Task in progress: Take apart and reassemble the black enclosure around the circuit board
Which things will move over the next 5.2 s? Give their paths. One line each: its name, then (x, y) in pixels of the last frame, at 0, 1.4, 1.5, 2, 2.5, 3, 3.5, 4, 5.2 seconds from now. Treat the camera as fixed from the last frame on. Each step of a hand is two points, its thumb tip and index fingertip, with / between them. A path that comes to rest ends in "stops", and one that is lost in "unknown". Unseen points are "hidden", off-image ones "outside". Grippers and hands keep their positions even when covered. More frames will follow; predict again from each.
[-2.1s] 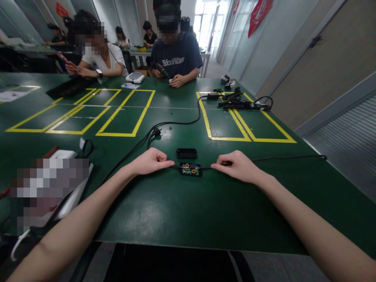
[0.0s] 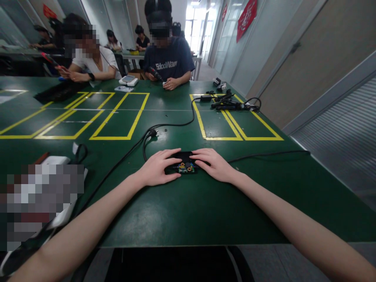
black enclosure top cover: (183, 156) (187, 161) (186, 163) (187, 167) (187, 167) (188, 169) (189, 168) (189, 169) (191, 173)
black enclosure bottom shell: (187, 172) (187, 172) (187, 172) (187, 173) (187, 174) (188, 174) (189, 173) (189, 173) (191, 179)
left hand: (176, 176)/(180, 164) (177, 178)/(181, 159) (177, 177)/(180, 163) (178, 177)/(178, 169) (178, 176)/(181, 166) (185, 177)/(178, 173) (187, 176)/(183, 169) (186, 176)/(186, 167) (185, 180)/(186, 169)
right hand: (193, 163)/(186, 161) (193, 167)/(190, 163) (193, 170)/(191, 166) (194, 177)/(191, 169) (191, 175)/(183, 166) (189, 177)/(186, 170) (188, 177)/(186, 169) (190, 176)/(186, 168) (189, 187)/(190, 176)

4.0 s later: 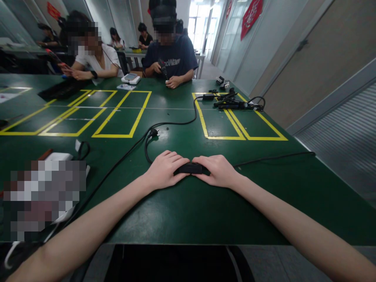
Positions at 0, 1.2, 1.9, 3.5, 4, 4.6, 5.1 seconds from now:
circuit board with attached power cables: hidden hidden hidden (257, 135) (263, 132) (243, 134) (192, 176)
black enclosure top cover: (191, 168) (192, 173) (271, 115) (268, 133) (270, 133) (231, 149) (188, 166)
black enclosure bottom shell: (191, 172) (192, 178) (267, 119) (262, 140) (255, 135) (235, 136) (191, 188)
left hand: (187, 175)/(187, 166) (187, 179)/(188, 168) (185, 176)/(191, 169) (182, 176)/(186, 171) (182, 176)/(185, 173) (183, 175)/(185, 173) (187, 185)/(187, 171)
right hand: (191, 175)/(188, 167) (190, 186)/(191, 175) (260, 124)/(274, 123) (265, 137)/(268, 134) (258, 137)/(267, 129) (237, 141)/(240, 136) (194, 184)/(185, 175)

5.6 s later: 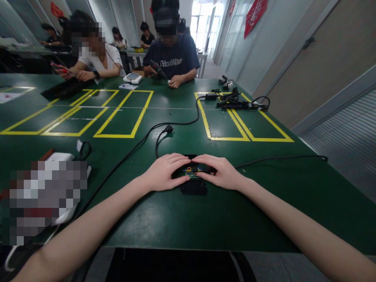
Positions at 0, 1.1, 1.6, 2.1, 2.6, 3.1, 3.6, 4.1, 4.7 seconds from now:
circuit board with attached power cables: (192, 172) (190, 167) (189, 164) (189, 162) (189, 176) (189, 168) stops
black enclosure top cover: (189, 158) (187, 157) (186, 152) (185, 152) (185, 152) (185, 152) (185, 152) (185, 152) (186, 155)
black enclosure bottom shell: (193, 188) (193, 188) (188, 177) (189, 179) (189, 179) (189, 172) (188, 173) (188, 170) (189, 173)
left hand: (187, 180)/(190, 165) (180, 168)/(182, 167) (179, 164)/(179, 164) (178, 165)/(177, 163) (172, 175)/(171, 178) (174, 169)/(173, 170) (173, 170)/(169, 173) (175, 166)/(171, 171) (182, 173)/(184, 159)
right hand: (196, 175)/(189, 166) (199, 176)/(198, 170) (193, 180)/(193, 173) (202, 164)/(198, 164) (200, 175)/(197, 175) (200, 168)/(196, 167) (198, 175)/(198, 173) (198, 171)/(197, 171) (198, 162)/(190, 155)

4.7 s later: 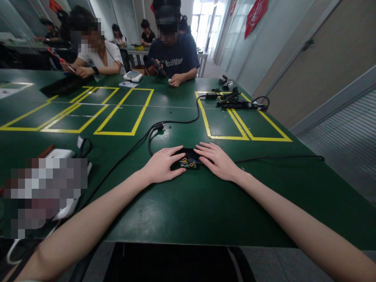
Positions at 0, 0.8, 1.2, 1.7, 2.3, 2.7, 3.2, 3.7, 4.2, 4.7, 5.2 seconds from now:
black enclosure top cover: (187, 153) (190, 155) (190, 155) (190, 156) (190, 156) (188, 163) (189, 163) (192, 165) (193, 168) (194, 170) (192, 170)
black enclosure bottom shell: (189, 168) (189, 168) (189, 168) (189, 168) (189, 168) (188, 170) (189, 170) (192, 170) (193, 172) (194, 175) (191, 176)
left hand: (183, 171)/(184, 157) (182, 173)/(185, 161) (182, 173)/(187, 154) (181, 173)/(189, 149) (181, 172)/(190, 148) (182, 172)/(190, 150) (183, 172)/(192, 153) (187, 170)/(188, 160) (187, 175)/(186, 168) (191, 179)/(187, 170) (195, 182)/(183, 173)
right hand: (198, 160)/(190, 153) (197, 161)/(193, 153) (197, 161)/(194, 153) (197, 161)/(194, 154) (197, 161)/(196, 154) (195, 170)/(193, 166) (195, 175)/(192, 167) (192, 175)/(188, 163) (192, 175)/(190, 168) (192, 177)/(191, 171) (196, 176)/(188, 167)

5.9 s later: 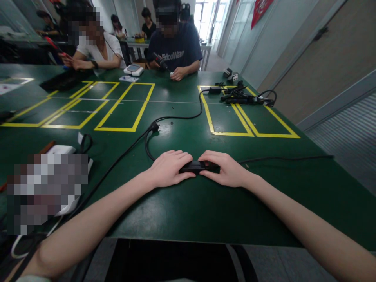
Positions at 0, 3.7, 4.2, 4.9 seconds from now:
black enclosure bottom shell: (196, 171) hidden hidden (215, 153)
left hand: (193, 177)/(186, 168) (187, 171)/(189, 169) (187, 171)/(189, 169) (189, 170)/(193, 163)

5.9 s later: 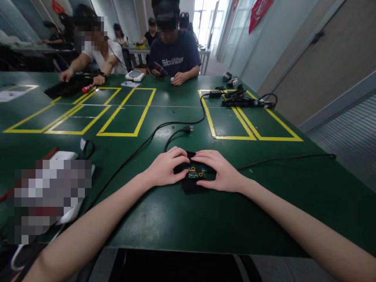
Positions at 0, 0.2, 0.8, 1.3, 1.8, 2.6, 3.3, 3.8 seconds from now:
circuit board with attached power cables: (196, 172) (194, 168) (193, 162) (193, 162) (193, 161) (193, 167) stops
black enclosure bottom shell: (194, 186) (196, 180) (194, 173) stops
left hand: (186, 171)/(188, 166) (184, 168)/(183, 167) (182, 163)/(181, 164) (182, 163)/(182, 164) (182, 160)/(181, 162) (180, 169)/(181, 169) (184, 174)/(182, 172) (190, 171)/(186, 159)
right hand: (195, 181)/(189, 162) (198, 175)/(190, 162) (196, 168)/(190, 155) (198, 173)/(192, 157) (206, 164)/(205, 163) (207, 169)/(202, 166) (203, 174)/(202, 171) (201, 163)/(195, 155)

